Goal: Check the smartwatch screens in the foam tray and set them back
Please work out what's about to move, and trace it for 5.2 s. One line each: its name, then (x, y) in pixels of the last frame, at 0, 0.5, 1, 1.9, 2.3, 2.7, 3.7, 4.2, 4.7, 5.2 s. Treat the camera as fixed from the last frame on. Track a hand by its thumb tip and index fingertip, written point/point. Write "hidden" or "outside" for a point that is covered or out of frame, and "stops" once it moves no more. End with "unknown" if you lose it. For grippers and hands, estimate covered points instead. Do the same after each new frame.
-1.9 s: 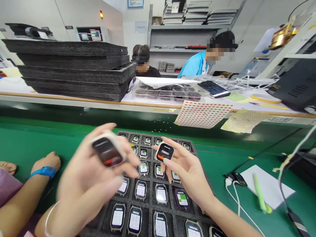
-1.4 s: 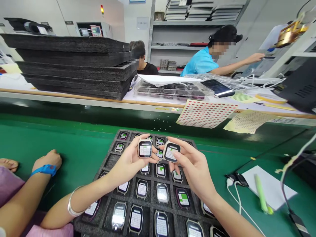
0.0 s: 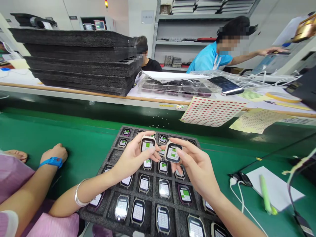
silver smartwatch: (148, 144) (147, 144) (145, 143) (149, 147) (150, 150) (147, 147) (118, 151) (114, 155) (120, 150) (120, 150)
silver smartwatch: (173, 153) (172, 150) (170, 153) (174, 153) (175, 154) (172, 153) (129, 155) (129, 158) stops
silver smartwatch: (108, 169) (108, 169) (108, 169) (108, 169) (108, 169) (108, 169) (108, 169) (108, 169) (108, 169) (114, 164)
black foam tray of smartwatches: (154, 177) (154, 177) (154, 177) (154, 177) (154, 177) (154, 177) (154, 177) (154, 177) (157, 170) (159, 165)
left hand: (156, 146)/(156, 133) (156, 150)/(154, 132) (154, 146)/(155, 133) (160, 156)/(155, 131) (161, 160)/(156, 134) (158, 161)/(152, 132) (120, 157)/(124, 146) (117, 162)/(118, 151) (116, 160)/(118, 150) (112, 170)/(114, 163)
right hand: (176, 148)/(169, 139) (171, 157)/(169, 136) (173, 160)/(169, 138) (175, 159)/(171, 138) (174, 151)/(170, 141) (170, 159)/(169, 139) (128, 160)/(128, 150) (138, 202)/(128, 190) unknown

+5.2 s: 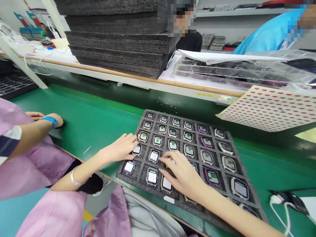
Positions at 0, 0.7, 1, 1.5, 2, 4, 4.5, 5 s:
silver smartwatch: (137, 149) (154, 135) (180, 128) (183, 132) (183, 136) hidden hidden (170, 142)
silver smartwatch: (154, 156) (152, 157) (175, 152) (241, 133) (233, 147) hidden hidden (232, 153)
left hand: (135, 154)/(137, 148) (158, 145)/(158, 128) (186, 142)/(187, 119) (192, 137)/(193, 120) (189, 141)/(195, 125) unknown
right hand: (163, 170)/(160, 163) (152, 162)/(151, 152) (161, 154)/(161, 143) (224, 140)/(230, 119) (225, 141)/(218, 131) unknown

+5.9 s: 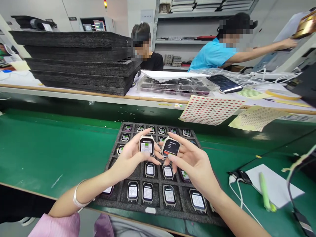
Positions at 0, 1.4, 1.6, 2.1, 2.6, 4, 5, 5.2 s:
silver smartwatch: (147, 146) (132, 152) (119, 155) (112, 164) stops
silver smartwatch: (171, 147) (157, 155) (139, 158) (131, 167) stops
silver smartwatch: (150, 170) (150, 170) (150, 170) (150, 170) (148, 170) (149, 140) (151, 148) (152, 149)
silver smartwatch: (168, 171) hidden hidden hidden (166, 172) (171, 141) (175, 151) (176, 151)
left hand: (154, 150)/(153, 128) (145, 157)/(143, 133) (134, 164)/(129, 134) (119, 170)/(121, 158) (144, 173)/(142, 166) (154, 152)/(154, 133) (158, 146)/(161, 137) (156, 153)/(161, 135)
right hand: (170, 154)/(169, 132) (155, 167)/(153, 141) (139, 167)/(135, 151) (154, 167)/(148, 160) (167, 178)/(163, 167) (169, 148)/(170, 134) (180, 149)/(174, 137) (176, 148)/(174, 137)

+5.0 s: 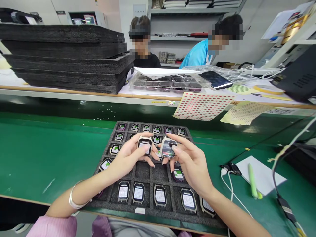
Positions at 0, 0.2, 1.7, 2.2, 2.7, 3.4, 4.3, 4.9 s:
silver smartwatch: (144, 146) (145, 147) hidden hidden hidden (141, 146) (138, 146) (137, 148)
silver smartwatch: (168, 147) (170, 148) hidden hidden (159, 146) (161, 147) (160, 152) (159, 155)
left hand: (150, 144)/(154, 135) (149, 151)/(154, 133) unknown

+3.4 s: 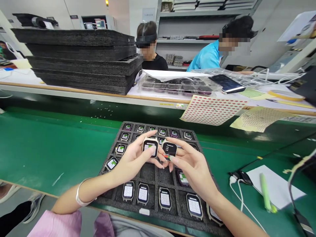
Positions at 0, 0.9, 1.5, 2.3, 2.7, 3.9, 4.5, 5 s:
silver smartwatch: (150, 147) (148, 147) (146, 149) (146, 173) hidden (147, 173) stops
silver smartwatch: (169, 149) (168, 154) (166, 158) (168, 176) stops
purple smartwatch: (182, 178) (182, 178) (182, 178) (182, 178) (182, 178) (175, 157) (165, 150) (163, 152)
silver smartwatch: hidden hidden hidden hidden (199, 187) (198, 152) (182, 150) (184, 155)
left hand: (156, 147)/(158, 131) (157, 146)/(158, 136) (157, 156)/(154, 133) (154, 181)/(152, 170) (168, 182)/(172, 177) (179, 169)/(178, 151) (166, 159)/(171, 143) (169, 149)/(172, 140)
right hand: (170, 155)/(167, 138) (171, 151)/(165, 142) (165, 166)/(164, 145) (184, 183)/(177, 171) (207, 197)/(203, 182) (206, 160)/(207, 145) (190, 146)/(186, 138) (195, 152)/(187, 141)

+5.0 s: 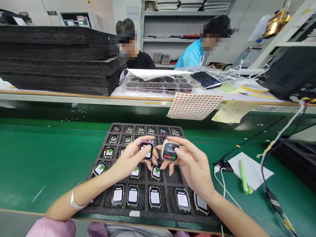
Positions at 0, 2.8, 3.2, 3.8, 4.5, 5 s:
purple smartwatch: (146, 150) hidden (143, 155) (138, 150) stops
silver smartwatch: (170, 151) (162, 148) (166, 147) (161, 147) (162, 151) (160, 150)
right hand: (175, 148)/(169, 137) (163, 155)/(161, 136) (164, 146)/(162, 136) (160, 153)/(160, 134) (164, 150)/(159, 139) (159, 159)/(158, 138)

